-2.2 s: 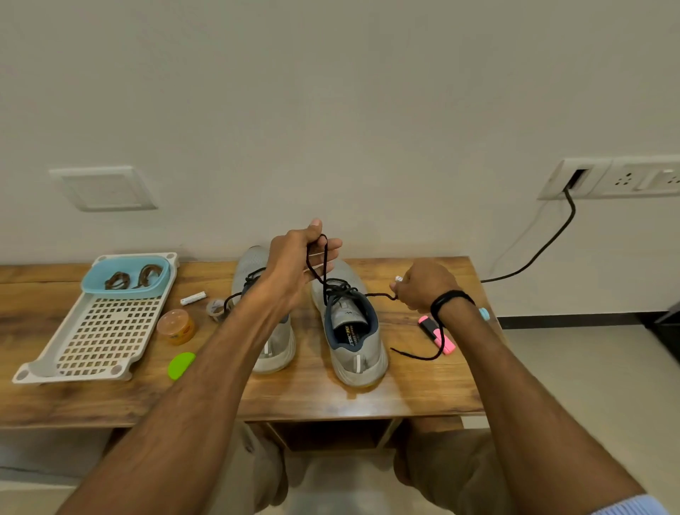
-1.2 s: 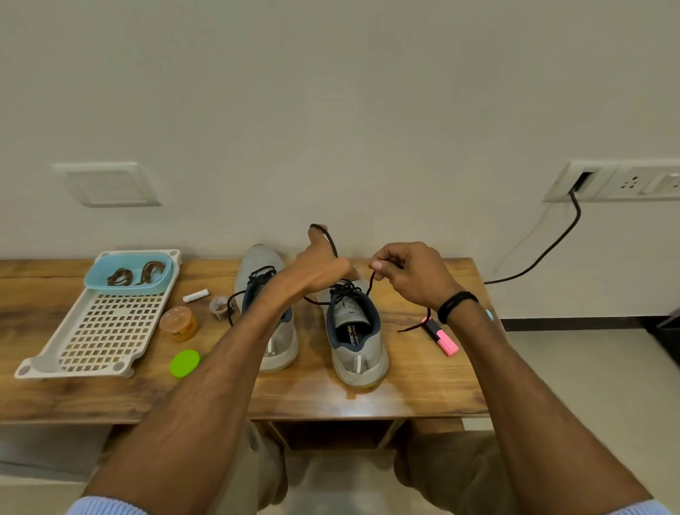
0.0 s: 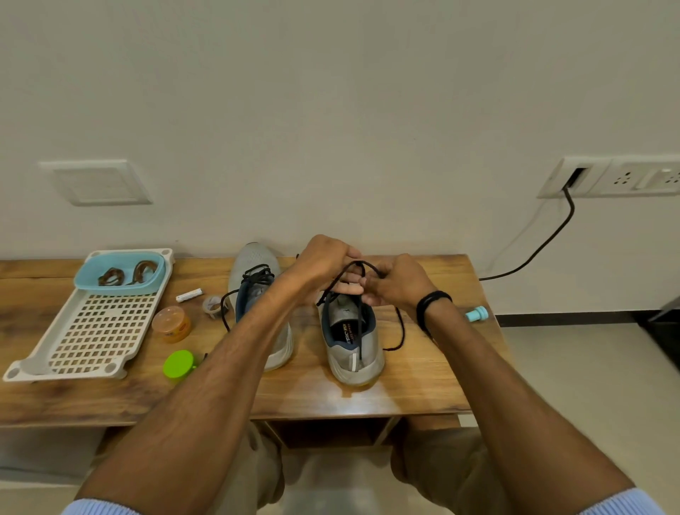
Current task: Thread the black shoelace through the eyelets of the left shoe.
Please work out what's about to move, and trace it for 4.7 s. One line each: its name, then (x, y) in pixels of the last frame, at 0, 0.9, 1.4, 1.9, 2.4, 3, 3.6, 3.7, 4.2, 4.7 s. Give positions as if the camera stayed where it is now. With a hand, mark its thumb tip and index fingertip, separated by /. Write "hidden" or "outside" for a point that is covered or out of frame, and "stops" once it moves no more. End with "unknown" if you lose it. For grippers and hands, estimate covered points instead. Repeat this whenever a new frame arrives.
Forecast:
black shoelace: (356, 274) (340, 290) (343, 290) (340, 290) (333, 287) (347, 292) (351, 285) stops
left hand: (343, 260)/(357, 260) (284, 289)/(276, 281) (328, 292)/(327, 287) (312, 279)/(302, 276) (304, 284)/(306, 289) (305, 284)/(301, 285) (335, 256)/(350, 260) (329, 255)/(345, 257) (349, 253)/(355, 259) (358, 265)/(358, 267)
right hand: (360, 279)/(363, 284) (380, 276)/(395, 282) (342, 306)/(365, 300) (381, 285)/(393, 296) (312, 303)/(342, 312) (394, 296)/(401, 298) (371, 261)/(364, 271) (372, 253)/(362, 263) (359, 264)/(352, 259) (358, 268)/(362, 264)

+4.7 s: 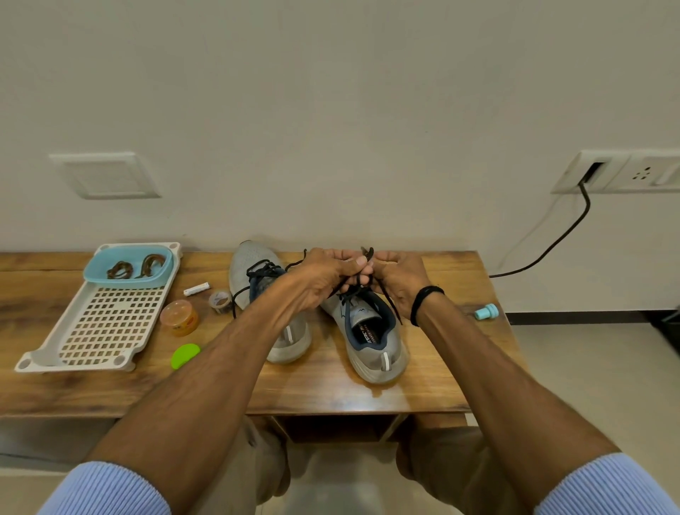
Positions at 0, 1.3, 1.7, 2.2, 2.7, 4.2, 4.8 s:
grey sneaker: (367, 324) (360, 328) (361, 329) (361, 329) (360, 328) (364, 316) (330, 324)
black shoelace: (359, 278) (345, 280) (350, 281) (353, 283) (342, 291) (337, 284) (337, 284)
left hand: (367, 261)/(367, 262) (370, 261)/(360, 265) (360, 275)/(360, 263) (362, 270)/(358, 265) (348, 281)/(353, 283) (354, 312)/(342, 291) (254, 275)/(249, 278)
right hand: (366, 264)/(371, 259) (364, 269)/(360, 272) (363, 276)/(357, 276) (369, 279)/(367, 272) (353, 275)/(356, 272) (391, 307)/(394, 301) (376, 231)/(368, 205)

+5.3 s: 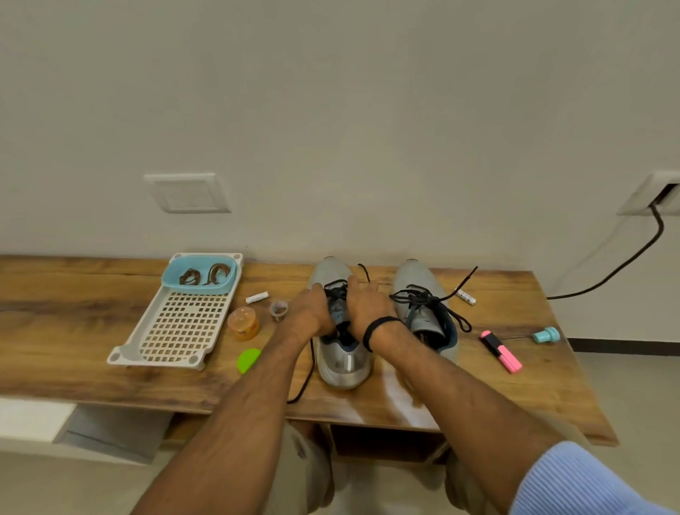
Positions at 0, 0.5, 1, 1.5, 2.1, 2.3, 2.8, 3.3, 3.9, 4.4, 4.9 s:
black shoelace: (337, 291) (344, 292) (345, 291) (344, 295) (344, 293) (344, 294) (346, 292) (349, 289) (348, 288) (350, 276) (348, 286)
left hand: (337, 334)/(319, 299) (336, 267)/(322, 293) (326, 242)/(324, 227) (359, 260)/(352, 251) (343, 229)/(325, 192) (330, 217)/(323, 191) (340, 199)/(336, 188) (352, 190)/(350, 182) (373, 233)/(384, 236) (352, 223)/(360, 218) (356, 226)/(369, 217)
right hand: (353, 315)/(356, 284) (368, 271)/(365, 263) (361, 254)/(382, 227) (359, 247)/(380, 215) (373, 229)/(401, 186) (371, 232)/(399, 181) (370, 223)/(373, 189) (373, 204)/(369, 185) (380, 205)/(385, 185) (356, 243)/(372, 230) (360, 227)/(367, 220)

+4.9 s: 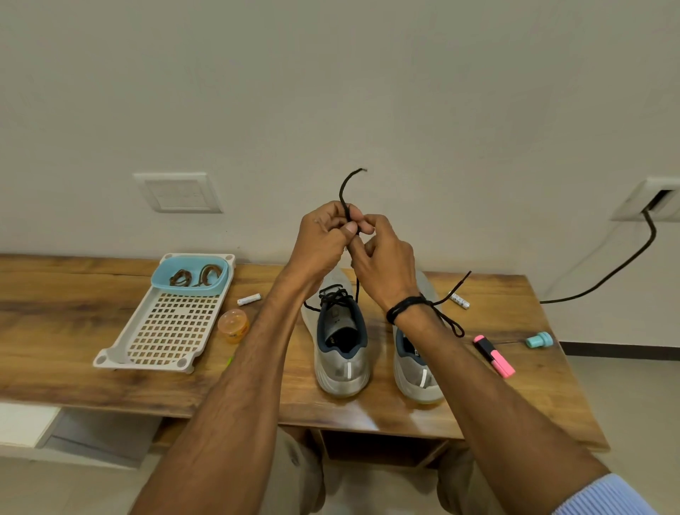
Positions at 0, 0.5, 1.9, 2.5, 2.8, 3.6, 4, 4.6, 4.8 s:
left hand: (348, 229)/(361, 220) (338, 233)/(351, 219) (311, 303)/(302, 307) (318, 265)/(332, 270) (317, 280)/(331, 274) (343, 265)/(342, 276) (348, 263)/(344, 270) (340, 266)/(334, 271) (338, 271)/(333, 272)
right hand: (352, 230)/(359, 223) (349, 236)/(347, 222) (365, 284)/(373, 293) (354, 271)/(341, 265) (351, 276)/(347, 264) (342, 273)/(343, 277) (340, 281)/(344, 274) (344, 271)/(343, 277) (348, 268)/(346, 278)

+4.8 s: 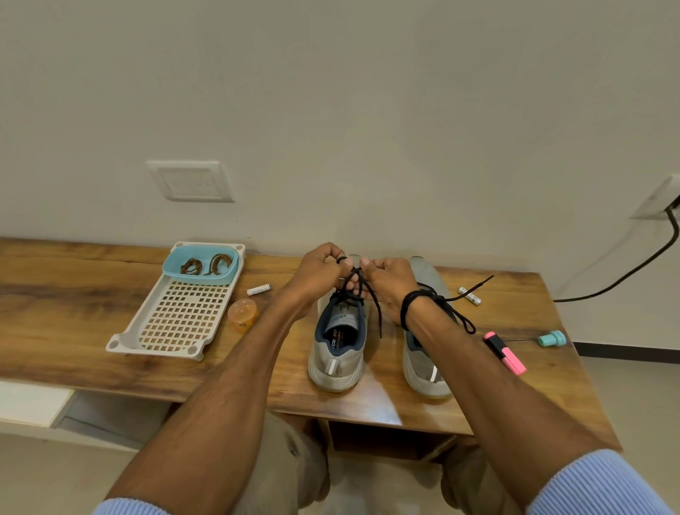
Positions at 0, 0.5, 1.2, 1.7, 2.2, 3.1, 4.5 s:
grey sneaker: (427, 331) (427, 331) (427, 331) (427, 331) (427, 331) (434, 336) (426, 316)
grey sneaker: (340, 329) (339, 330) (338, 330) (343, 324) (343, 324) (346, 331) (374, 313)
black shoelace: (351, 285) (346, 288) (344, 292) (346, 290) (346, 292) (367, 275) (367, 275)
left hand: (350, 263)/(345, 264) (349, 276)/(350, 261) (347, 271)/(349, 282) (309, 272)/(318, 290) (310, 273)/(319, 295) (343, 341)/(333, 332) (367, 315)/(358, 314)
right hand: (359, 260)/(357, 270) (348, 283)/(346, 281) (348, 280)/(355, 268) (390, 284)/(393, 292) (389, 286)/(394, 290) (435, 345)/(473, 315) (445, 309)/(440, 306)

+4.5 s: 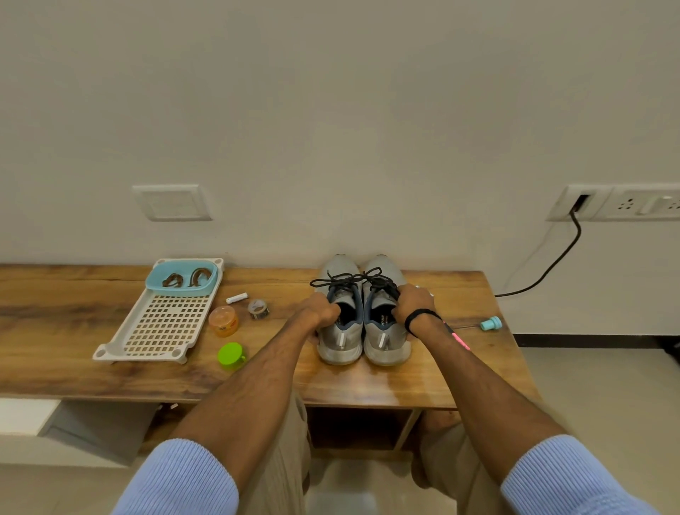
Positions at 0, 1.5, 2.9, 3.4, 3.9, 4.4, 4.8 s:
pink and black highlighter: (458, 339) (472, 312) (315, 238) (158, 324) (161, 309) (148, 329) (148, 329)
awl with light blue handle: (490, 324) hidden hidden (227, 309) (172, 347) stops
small white patterned tube: hidden hidden (248, 233) hidden hidden hidden (121, 344)
left hand: (333, 310)/(326, 311) (430, 285)/(436, 284) (249, 224)/(246, 231) (145, 326)/(132, 329) (148, 336)/(133, 334) (137, 328)/(131, 328) (212, 319)/(200, 306)
right hand: (400, 302)/(397, 300) (472, 312)/(480, 314) (308, 244)/(311, 242) (156, 337)/(161, 324) (154, 321)/(174, 315) (160, 307)/(163, 313) (241, 303)/(250, 298)

